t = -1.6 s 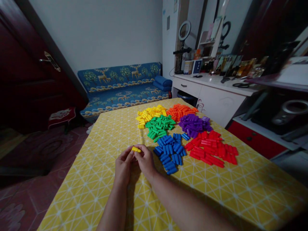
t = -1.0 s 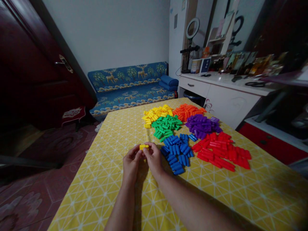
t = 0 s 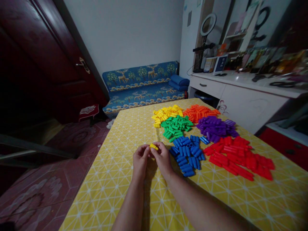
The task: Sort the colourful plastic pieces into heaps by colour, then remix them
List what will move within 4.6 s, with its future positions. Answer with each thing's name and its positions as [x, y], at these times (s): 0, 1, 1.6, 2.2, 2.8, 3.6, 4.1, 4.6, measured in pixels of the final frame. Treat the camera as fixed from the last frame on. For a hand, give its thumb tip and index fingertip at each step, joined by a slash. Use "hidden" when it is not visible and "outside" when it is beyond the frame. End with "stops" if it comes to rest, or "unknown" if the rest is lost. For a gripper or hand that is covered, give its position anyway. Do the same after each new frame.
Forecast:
heap of green plastic pieces: [177, 126] [177, 126] [177, 126] [177, 126] [172, 127] [173, 129] [173, 130] [168, 131]
heap of purple plastic pieces: [217, 128] [217, 128] [217, 128] [217, 128] [217, 128] [217, 128] [216, 128] [192, 135]
heap of blue plastic pieces: [188, 153] [188, 153] [188, 153] [188, 153] [188, 153] [186, 159] [188, 156] [186, 162]
left hand: [150, 147]/[149, 146] [147, 146]/[147, 147] [148, 146]/[148, 146] [142, 144]/[143, 143] [145, 146]/[145, 144] [148, 146]/[148, 145] [149, 146]/[148, 144] [151, 147]/[151, 145]
right hand: [151, 147]/[153, 145] [148, 151]/[147, 146] [149, 148]/[151, 146] [150, 147]/[150, 145] [176, 121]/[179, 116] [177, 138]/[174, 132] [223, 116]/[217, 119] [179, 135]/[179, 133]

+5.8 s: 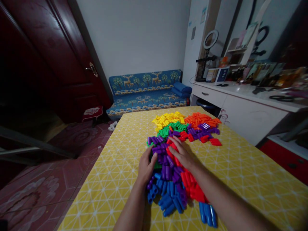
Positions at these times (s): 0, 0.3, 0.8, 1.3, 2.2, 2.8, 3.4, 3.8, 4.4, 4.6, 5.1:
heap of purple plastic pieces: [165, 157] [162, 163] stops
right hand: [170, 147]/[170, 138] [166, 152]/[163, 143] [166, 153]/[164, 147] [166, 153]/[164, 147] [166, 153]/[164, 147] [166, 154]/[164, 147] [166, 154]/[164, 146] [166, 153]/[164, 147] [166, 153]/[164, 147] [166, 153]/[164, 147] [169, 150]/[166, 140]

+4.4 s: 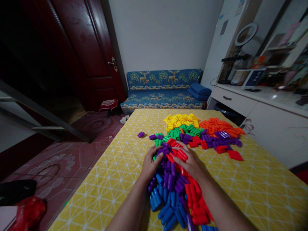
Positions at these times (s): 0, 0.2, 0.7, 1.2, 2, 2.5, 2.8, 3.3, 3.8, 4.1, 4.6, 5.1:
heap of purple plastic pieces: [169, 169] [169, 169] [169, 168] [168, 169] [169, 170] [169, 170] [168, 171] [168, 172] [171, 170] [169, 174] [170, 175] [169, 172]
heap of red plastic pieces: [189, 180] [189, 180] [188, 178] [189, 179] [189, 180] [189, 180] [188, 182] [189, 179] [189, 178] [188, 176] [189, 181] [186, 172]
left hand: [163, 153]/[163, 147] [162, 153]/[163, 147] [163, 153]/[164, 147] [162, 152]/[161, 146] [161, 151]/[162, 148] [161, 151]/[162, 149] [154, 148]/[153, 143] [153, 147]/[152, 143] [157, 149]/[156, 144] stops
right hand: [174, 156]/[172, 149] [174, 156]/[172, 149] [178, 154]/[176, 142] [178, 153]/[175, 143] [176, 155]/[173, 148] [175, 155]/[173, 149] [178, 152]/[176, 142] [219, 136]/[221, 133] [198, 150]/[197, 144] [184, 147]/[182, 139] outside/[217, 202] [191, 199]/[198, 169]

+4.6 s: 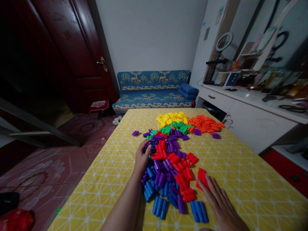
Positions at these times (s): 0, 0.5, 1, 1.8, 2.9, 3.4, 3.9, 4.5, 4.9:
heap of purple plastic pieces: [164, 167] [163, 164] [161, 164] [162, 164] [162, 164] [160, 176] [159, 171] hidden hidden
heap of red plastic pieces: [180, 169] [177, 162] [175, 160] [173, 161] [173, 161] [175, 165] [177, 177] hidden hidden
heap of blue plastic pieces: [160, 192] [160, 192] [160, 190] [156, 180] [156, 180] [156, 180] [156, 180] hidden hidden
left hand: [150, 145]/[150, 141] [150, 145]/[150, 141] [151, 146]/[151, 142] [150, 145]/[150, 142] [152, 147]/[149, 141] [159, 135]/[160, 129] unknown
right hand: [199, 223]/[202, 183] [182, 185]/[187, 158] [181, 181]/[182, 157] [208, 143]/[203, 138] [181, 135]/[179, 131] [163, 134]/[160, 129] [207, 199]/[200, 165] [176, 162]/[179, 142] [190, 139]/[193, 135]

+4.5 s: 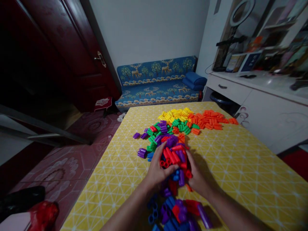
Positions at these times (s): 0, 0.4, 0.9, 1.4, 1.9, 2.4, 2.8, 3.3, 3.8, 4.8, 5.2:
heap of green plastic pieces: [169, 130] [170, 129] [167, 134] [172, 129] [165, 140] [167, 138] [172, 128] [169, 132] stops
left hand: [177, 166]/[166, 142] [162, 136]/[159, 128] [158, 131]/[157, 129] [181, 159]/[179, 144] outside/[165, 208] [171, 191]/[167, 163] [183, 152]/[175, 130] [141, 142]/[140, 139] [153, 135]/[157, 130] [156, 135]/[160, 134] [156, 135]/[160, 134]
right hand: [179, 170]/[183, 147] [195, 144]/[199, 137] [193, 144]/[195, 137] [191, 145]/[194, 137] [192, 144]/[193, 138] [192, 144]/[193, 138] [192, 144]/[193, 138] [193, 144]/[193, 138] [190, 147]/[191, 136] [191, 125]/[192, 120] [193, 137]/[191, 129]

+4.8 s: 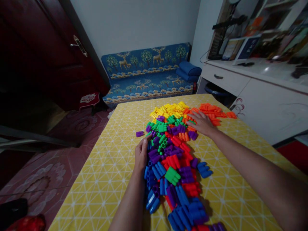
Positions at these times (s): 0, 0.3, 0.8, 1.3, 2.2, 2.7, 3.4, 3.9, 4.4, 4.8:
heap of orange plastic pieces: [209, 114] [206, 114] [200, 116] [200, 118] [185, 136] [183, 140] [183, 140] [178, 144] [173, 152] hidden
heap of yellow plastic pieces: [169, 110] [169, 110] [169, 110] [169, 110] [169, 110] [169, 110] [167, 111] [167, 110] [164, 113] [163, 117]
right hand: [187, 122]/[188, 115] [190, 136]/[187, 127] [198, 110]/[202, 104] [193, 113]/[197, 110] [169, 142]/[159, 132] unknown

